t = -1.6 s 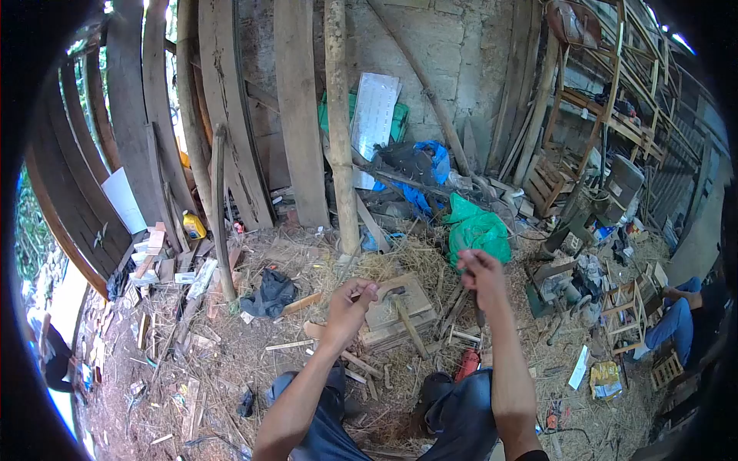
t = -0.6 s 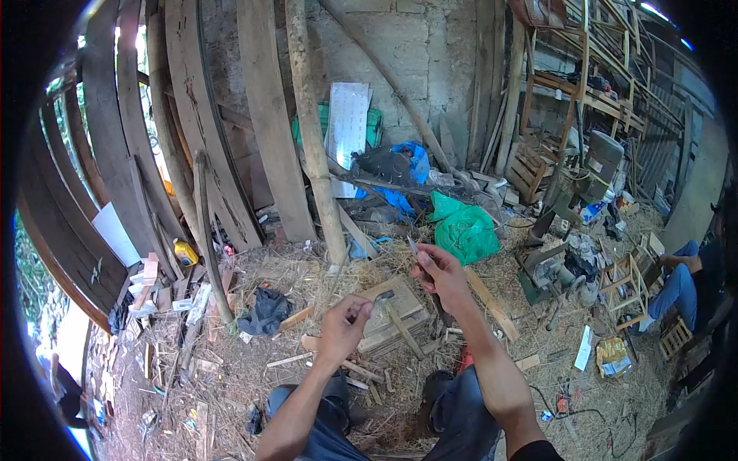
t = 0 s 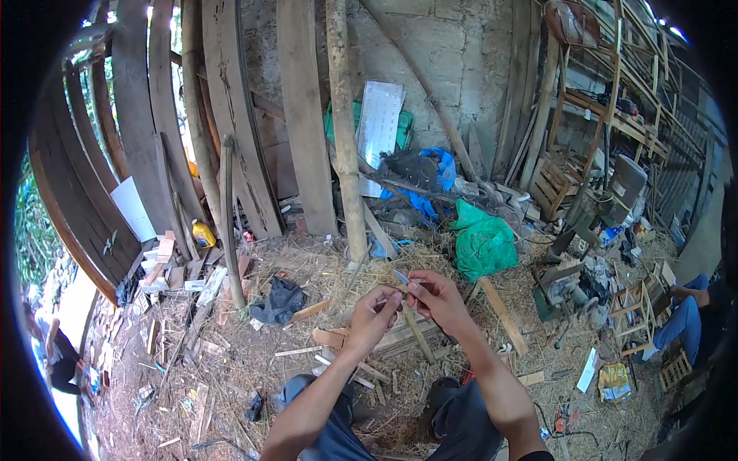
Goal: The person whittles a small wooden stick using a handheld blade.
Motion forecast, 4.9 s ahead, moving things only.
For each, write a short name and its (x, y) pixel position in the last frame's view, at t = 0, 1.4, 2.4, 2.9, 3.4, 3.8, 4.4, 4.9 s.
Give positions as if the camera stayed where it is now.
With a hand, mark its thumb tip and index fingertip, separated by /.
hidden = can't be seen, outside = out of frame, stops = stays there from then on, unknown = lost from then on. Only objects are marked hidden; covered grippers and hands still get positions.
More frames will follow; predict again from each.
knife with dark handle: (422, 300) (483, 288) (459, 296) (429, 301) (433, 298) (446, 290) (450, 289) (436, 297)
thin wooden stick: (401, 295) (402, 295) (398, 280) (391, 256) (383, 260) (414, 289) stops
left hand: (399, 297)/(403, 300) (396, 306)/(394, 302) (394, 289)/(393, 285) (392, 284)/(398, 272) (388, 275)/(392, 270) (407, 300)/(408, 292) (399, 298)/(400, 290) (405, 299)/(404, 296)
right hand: (413, 285)/(406, 281) (481, 249)/(475, 252) (450, 261)/(447, 264) (408, 292)/(409, 291) (428, 272)/(418, 275) (445, 262)/(436, 259) (446, 264)/(440, 265) (426, 279)/(424, 285)

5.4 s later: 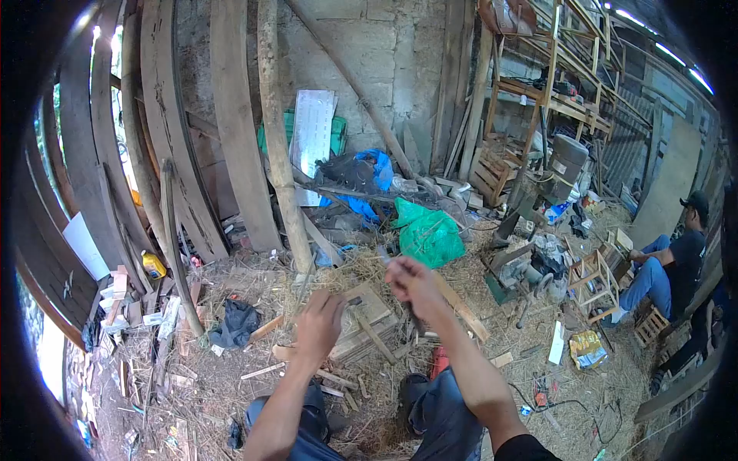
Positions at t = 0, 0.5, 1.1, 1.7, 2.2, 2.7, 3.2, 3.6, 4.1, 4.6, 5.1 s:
knife with dark handle: (401, 290) (380, 299) (415, 286) (419, 280) (456, 269) (381, 297) (371, 308) (394, 287) (377, 302) (421, 286) (422, 290)
thin wooden stick: (355, 293) (356, 297) (356, 289) (345, 295) (313, 295) (341, 290) (344, 295) (352, 292) (353, 293) (354, 296) (302, 287)
left hand: (342, 305)/(341, 301) (347, 303)/(346, 301) (338, 307)/(337, 305) (326, 307)/(325, 303) (310, 304)/(308, 302) (329, 294)/(327, 291) (338, 300)/(338, 295) (339, 305)/(338, 304) (347, 304)/(346, 302) (337, 311)/(335, 310) (299, 293)/(296, 290)
right hand: (392, 267)/(388, 268) (368, 280)/(364, 283) (405, 255)/(401, 256) (412, 249)/(406, 250) (459, 236)/(455, 239) (362, 286)/(363, 281) (353, 288)/(344, 285) (379, 266)/(375, 269) (361, 283)/(360, 291) (407, 257)/(405, 264) (402, 267)/(403, 271)

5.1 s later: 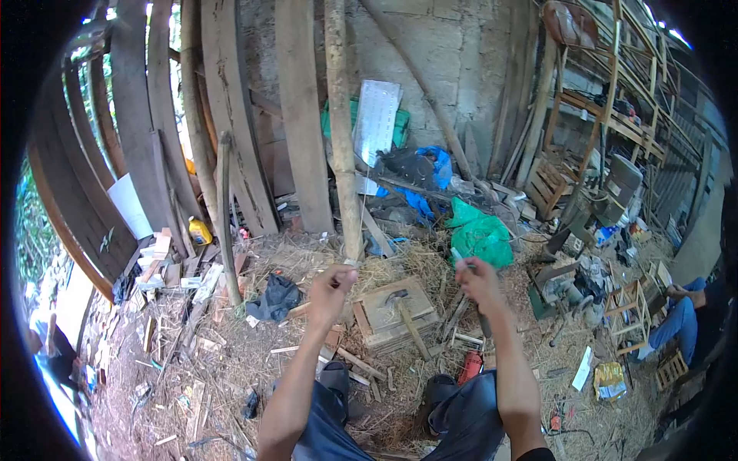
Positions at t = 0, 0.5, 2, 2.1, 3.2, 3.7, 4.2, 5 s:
knife with dark handle: (473, 290) (414, 301) (426, 296) (426, 299) (445, 294) (498, 279) (427, 296) (443, 281)
thin wooden stick: (357, 271) (389, 279) (398, 283) (401, 283) (410, 288) (389, 298) (401, 289) (396, 283)
left hand: (353, 276)/(351, 273) (385, 273)/(387, 270) (393, 282)/(398, 281) (399, 285)/(403, 285) (398, 299)/(402, 296) (379, 304)/(382, 305) (392, 294)/(395, 293) (383, 293)/(382, 291)
right hand: (458, 265)/(458, 269) (395, 281)/(396, 279) (413, 270)/(409, 270) (409, 278)/(406, 279) (431, 267)/(429, 273) (490, 248)/(487, 249) (416, 269)/(410, 270) (428, 262)/(426, 266)

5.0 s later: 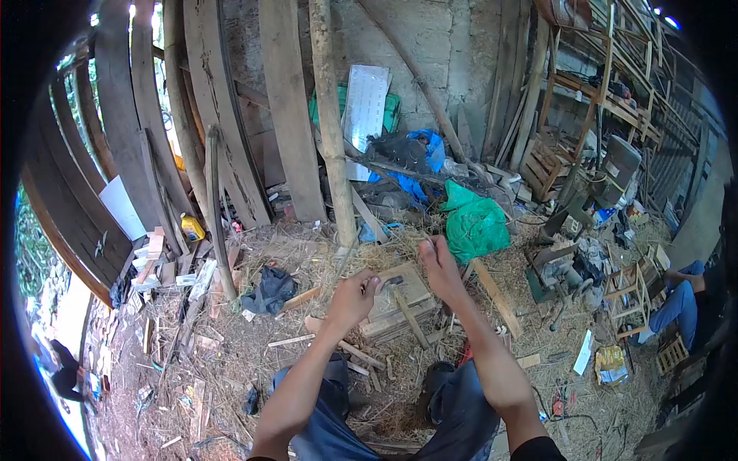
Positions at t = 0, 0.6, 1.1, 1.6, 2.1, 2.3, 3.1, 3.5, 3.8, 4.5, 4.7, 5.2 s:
knife with dark handle: (438, 267) (420, 286) (429, 281) (416, 288) (436, 276) (451, 273) (442, 277) (457, 274) (435, 286) (449, 272) (427, 282) (435, 278)
thin wooden stick: (389, 271) (392, 276) (396, 277) (391, 276) (399, 279) (402, 280) (398, 277) (404, 281) (395, 278) (402, 274) (395, 276) (395, 273)
left hand: (376, 282)/(375, 279) (385, 278)/(385, 272) (387, 284)/(389, 284) (385, 280)/(389, 279) (389, 286)/(392, 287) (389, 289)/(392, 290) (387, 288)/(388, 282) (391, 291)/(392, 285) (384, 287)/(384, 282) (388, 288)/(388, 283) (384, 285)/(385, 279) (384, 283)/(385, 276)
right hand: (421, 247)/(420, 252) (406, 259)/(401, 257) (415, 253)/(410, 260) (399, 265)/(396, 272) (418, 253)/(416, 262) (436, 245)/(433, 250) (428, 247)/(424, 253) (444, 241)/(442, 251) (418, 256)/(416, 263) (437, 242)/(434, 251) (420, 251)/(416, 258) (426, 246)/(418, 247)

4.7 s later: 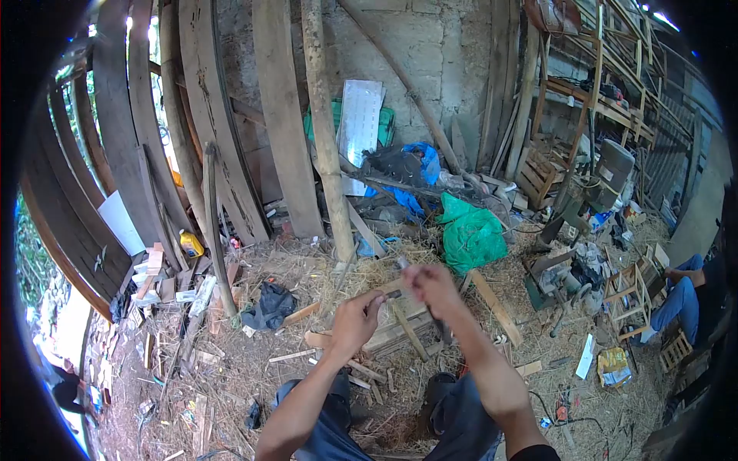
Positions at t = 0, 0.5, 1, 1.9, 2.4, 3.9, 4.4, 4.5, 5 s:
knife with dark handle: (423, 296) (431, 293) (450, 285) (458, 282) (424, 294) (463, 281) (440, 282) (445, 285) (454, 284)
right hand: (415, 266)/(412, 273) (421, 262)/(414, 262) (437, 254)/(433, 262) (453, 244)/(445, 245) (414, 263)/(406, 264) (460, 243)/(452, 245) (434, 248)/(426, 252) (440, 249)/(432, 251) (445, 253)/(437, 259)

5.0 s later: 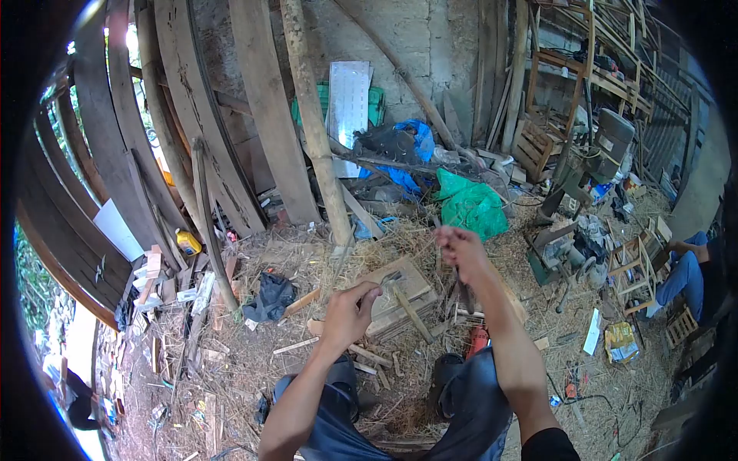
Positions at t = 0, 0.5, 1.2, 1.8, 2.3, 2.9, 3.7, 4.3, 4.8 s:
knife with dark handle: (453, 263) (483, 260) (466, 259) (429, 263) (411, 280) (410, 291) (418, 280) (409, 290) (442, 262)
thin wooden stick: (390, 282) (367, 277) (386, 285) (373, 269) (370, 277) (389, 281) (380, 275) (377, 275) (390, 277)
left hand: (374, 291)/(377, 288) (361, 282)/(363, 281) (373, 292)/(375, 296) (355, 281)/(354, 280) (354, 286)/(351, 282) (387, 289)/(386, 285) (376, 278)/(376, 277) (372, 278)/(374, 275) (381, 286)/(379, 286)
right hand: (442, 230)/(434, 237) (488, 217)/(480, 219) (455, 223)/(447, 227) (405, 252)/(411, 242) (392, 276)/(396, 265) (386, 260)/(386, 263) (411, 240)/(404, 248) (386, 269)/(380, 257) (431, 233)/(423, 234)

